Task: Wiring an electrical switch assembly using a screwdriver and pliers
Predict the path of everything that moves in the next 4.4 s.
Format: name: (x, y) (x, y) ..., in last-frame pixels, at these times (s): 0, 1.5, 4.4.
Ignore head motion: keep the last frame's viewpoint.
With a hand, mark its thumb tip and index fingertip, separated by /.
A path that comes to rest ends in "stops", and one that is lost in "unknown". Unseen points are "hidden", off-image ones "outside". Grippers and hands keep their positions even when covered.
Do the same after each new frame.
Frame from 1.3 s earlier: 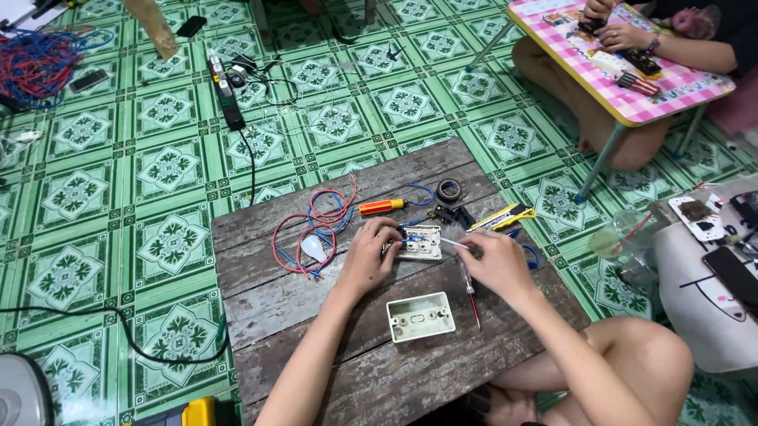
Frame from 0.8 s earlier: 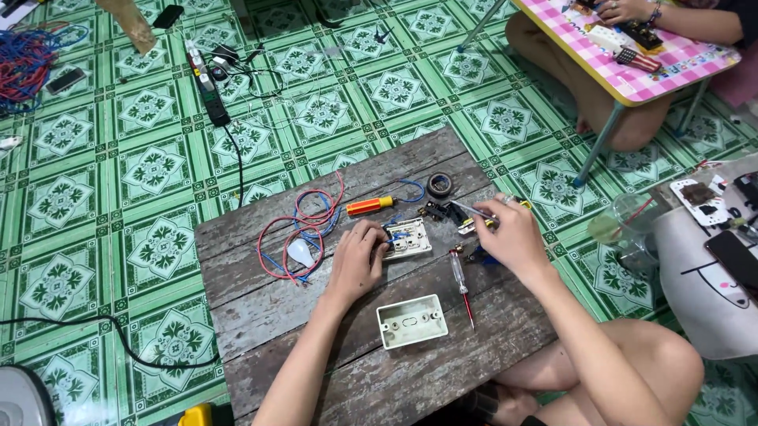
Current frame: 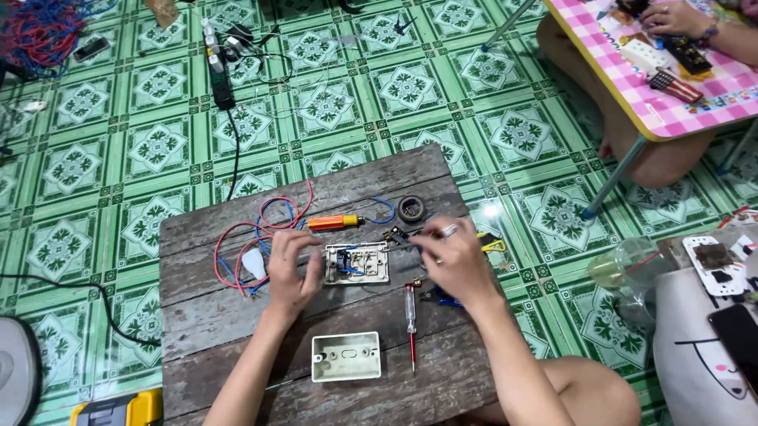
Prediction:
metal screwdriver shaft: (409, 234) (348, 308) (348, 308)
yellow utility knife: (489, 244) (481, 201) (294, 241)
left hand: (320, 253)/(321, 244) (344, 306)/(340, 308) (328, 289)/(328, 291)
right hand: (425, 243)/(413, 242) (480, 235)/(473, 206) unknown

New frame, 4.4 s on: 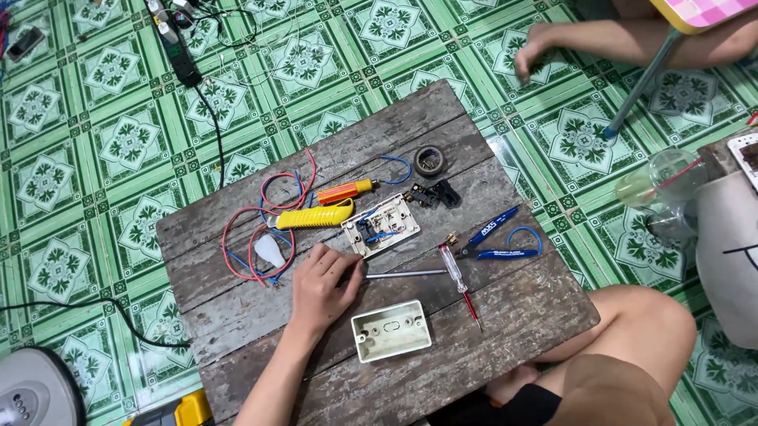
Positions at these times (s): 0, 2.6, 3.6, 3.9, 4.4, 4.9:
left hand: (359, 260)/(359, 262) (361, 257)/(356, 255) (382, 249)/(367, 210) (384, 248)/(370, 211) stops

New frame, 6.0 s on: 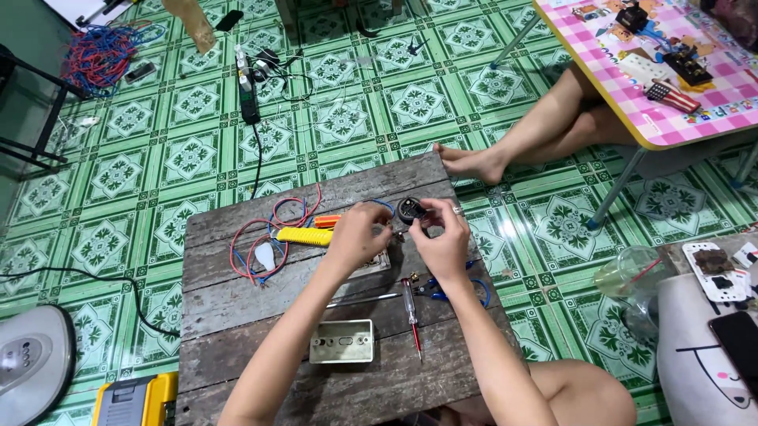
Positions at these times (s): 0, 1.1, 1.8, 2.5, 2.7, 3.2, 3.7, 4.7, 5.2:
white switch plate with blue wires: (373, 262) (373, 262) (373, 262) (373, 262) (373, 262) (373, 262) (373, 262) (356, 259) (347, 258)
black socket module: (413, 212) (385, 228) (375, 239) (381, 229) (382, 230) (376, 235) (379, 230) (388, 240) (370, 256)
left hand: (391, 229)/(391, 221) (374, 235)/(374, 229) (371, 229)/(373, 224) (374, 228)/(374, 224) (375, 227)/(375, 223) (372, 242)/(377, 228) (376, 237)/(377, 213) (345, 283)/(329, 227) (323, 248)/(335, 232)
right hand: (418, 221)/(423, 202) (391, 238)/(394, 218) (386, 248)/(390, 225) (386, 242)/(392, 220) (388, 240)/(395, 222) (388, 241)/(394, 222) (389, 241)/(398, 216) (389, 246)/(391, 226) (368, 265)/(373, 249)

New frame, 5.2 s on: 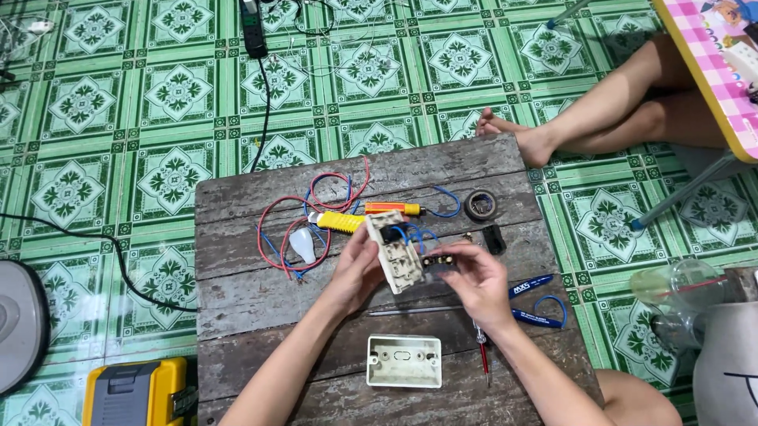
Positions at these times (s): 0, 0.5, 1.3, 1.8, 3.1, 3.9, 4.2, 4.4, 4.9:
white switch plate with blue wires: (394, 251) (409, 256) (416, 254) (407, 254) (422, 266) (420, 273) (411, 259) (403, 253) (394, 250)
black socket module: (439, 262) (436, 265) (421, 263) (413, 258) (415, 268) (416, 270) (408, 250) (403, 246) (391, 237)
left hand: (376, 243)/(381, 218) (410, 276)/(397, 241) (405, 279)/(403, 242) (398, 270)/(397, 236) (405, 278)/(411, 245) (410, 276)/(412, 243) (400, 264)/(401, 235) (396, 256)/(397, 235) (391, 245)/(389, 229)
right hand: (437, 273)/(444, 254) (429, 266)/(434, 251) (422, 270)/(449, 264) (422, 269)/(434, 266) (427, 273)/(428, 269) (428, 276)/(427, 273) (420, 287)/(431, 268) (442, 352)/(451, 339) (487, 394)/outside

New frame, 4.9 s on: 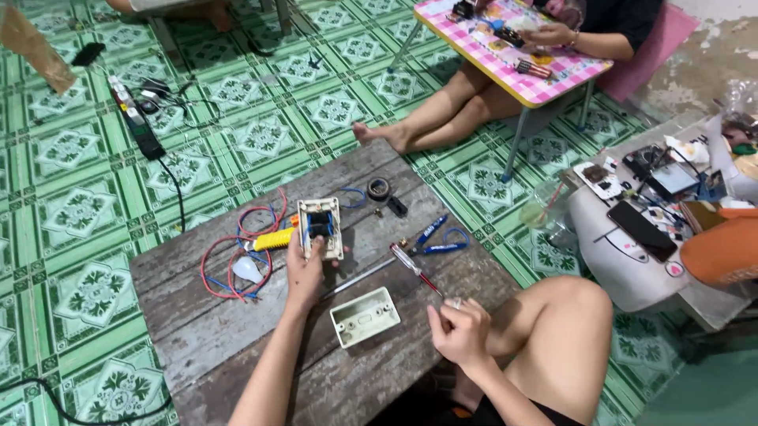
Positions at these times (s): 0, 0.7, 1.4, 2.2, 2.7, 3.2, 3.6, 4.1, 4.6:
metal screwdriver shaft: (359, 277) (359, 277) (359, 277) (359, 277) (352, 276) (442, 145) (435, 157) (445, 145) (445, 146)
white switch plate with blue wires: (320, 228) (292, 212) (301, 222) (321, 233) (325, 232) (351, 240) (365, 237) stops
black socket module: (319, 231) (291, 214) (299, 224) (318, 235) (323, 234) (354, 241) (365, 237) stops
left hand: (321, 235)/(315, 227) (294, 219)/(277, 204) (297, 229)/(286, 218) (314, 233)/(310, 222) (318, 229)/(314, 221) (347, 242)/(333, 213) (359, 237)/(352, 219) (368, 196)/(365, 190) (381, 194)/(378, 196)
right hand: (431, 305)/(451, 332) (406, 267)/(421, 287) (451, 219)/(457, 227) (383, 268)/(374, 258) (406, 268)/(382, 266) (427, 180)/(427, 173) (418, 188)/(419, 180) (425, 180)/(427, 170) (429, 181)/(429, 171)

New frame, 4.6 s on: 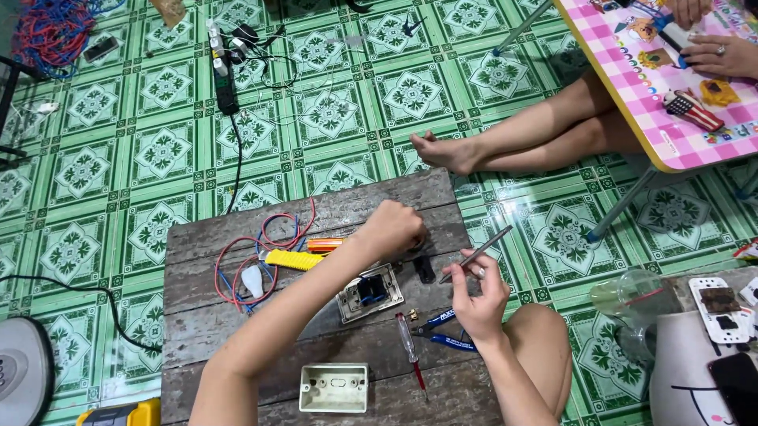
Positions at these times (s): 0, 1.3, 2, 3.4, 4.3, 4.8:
metal screwdriver shaft: (477, 253) (480, 257) (477, 260) (404, 282) (335, 285) (364, 274)
left hand: (413, 237)/(410, 237) (416, 241)/(413, 236) (415, 241)/(413, 237) (342, 270)/(342, 262) (340, 280)/(340, 271) (347, 284)/(343, 269)
right hand: (457, 265)/(461, 254) (460, 265)/(464, 251) (458, 265)/(464, 250) (424, 272)/(421, 265) (384, 287)/(384, 284) (398, 277)/(401, 272)

